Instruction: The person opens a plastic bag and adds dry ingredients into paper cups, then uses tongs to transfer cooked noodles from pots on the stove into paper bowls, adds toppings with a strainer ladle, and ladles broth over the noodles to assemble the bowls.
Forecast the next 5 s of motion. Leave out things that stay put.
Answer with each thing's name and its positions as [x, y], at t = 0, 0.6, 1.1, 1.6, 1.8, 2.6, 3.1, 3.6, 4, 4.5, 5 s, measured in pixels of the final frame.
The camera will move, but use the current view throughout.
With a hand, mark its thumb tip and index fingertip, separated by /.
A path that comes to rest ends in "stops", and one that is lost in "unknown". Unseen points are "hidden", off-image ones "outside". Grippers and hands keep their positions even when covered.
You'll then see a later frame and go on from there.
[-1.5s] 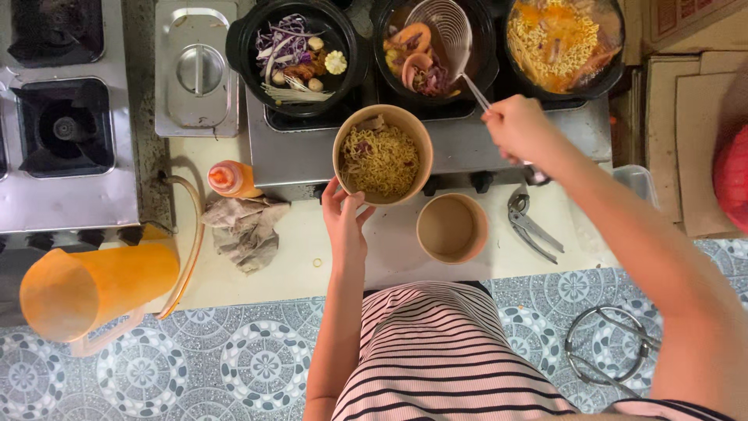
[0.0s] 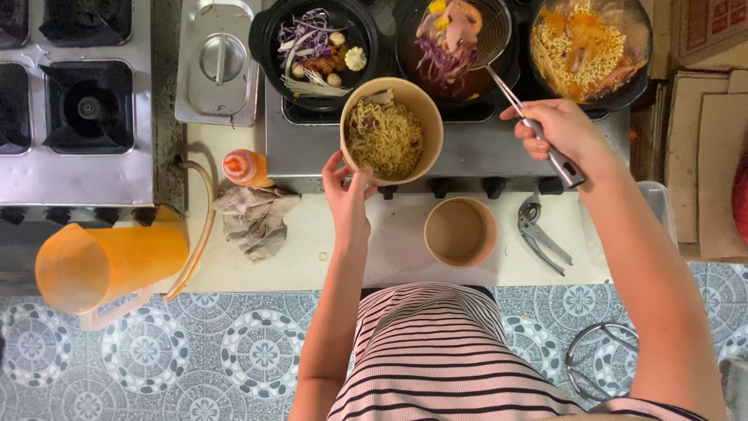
brown paper bowl with noodles: [392, 131] [392, 100] [435, 52] [455, 53] [462, 58] [459, 62] [449, 70] [452, 81] [454, 95] [407, 137] [403, 152]
metal strainer ladle: [487, 68] [518, 28] [525, 38] [520, 72] [534, 65] [526, 72] [537, 80] [530, 40] [544, 34] [509, 35] [482, 66]
left hand: [366, 168]/[341, 152] [375, 133]/[339, 121] [420, 76]/[377, 73] [437, 83]/[395, 77] [439, 88]/[399, 81] [417, 104]/[396, 87] [415, 112]/[393, 98] [393, 107]/[402, 94] [401, 111]/[399, 100] [361, 162]/[344, 134] [358, 179]/[345, 152]
right hand: [524, 110]/[507, 118] [567, 80]/[542, 90] [588, 101]/[560, 117] [570, 136]/[551, 145] [583, 134]/[568, 132] [583, 149]/[581, 122] [586, 157]/[581, 135] [569, 96]/[548, 105] [605, 106]/[578, 104] [552, 94]/[553, 85] [537, 107]/[536, 95]

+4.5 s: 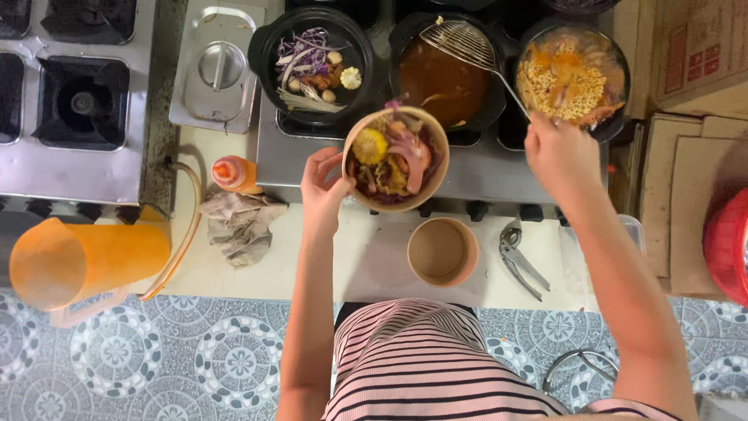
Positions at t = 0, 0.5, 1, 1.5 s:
brown paper bowl with noodles: [395, 159] [391, 174] [383, 170] [378, 165]
metal strainer ladle: [497, 72] [470, 99] [489, 57] [474, 102]
left hand: [349, 180]/[334, 152] [345, 196]/[335, 169] [343, 196]/[332, 175] [340, 196]/[330, 179]
right hand: [534, 130]/[535, 122] [520, 141]/[519, 130] [534, 102]/[546, 101] [519, 130]/[512, 144]

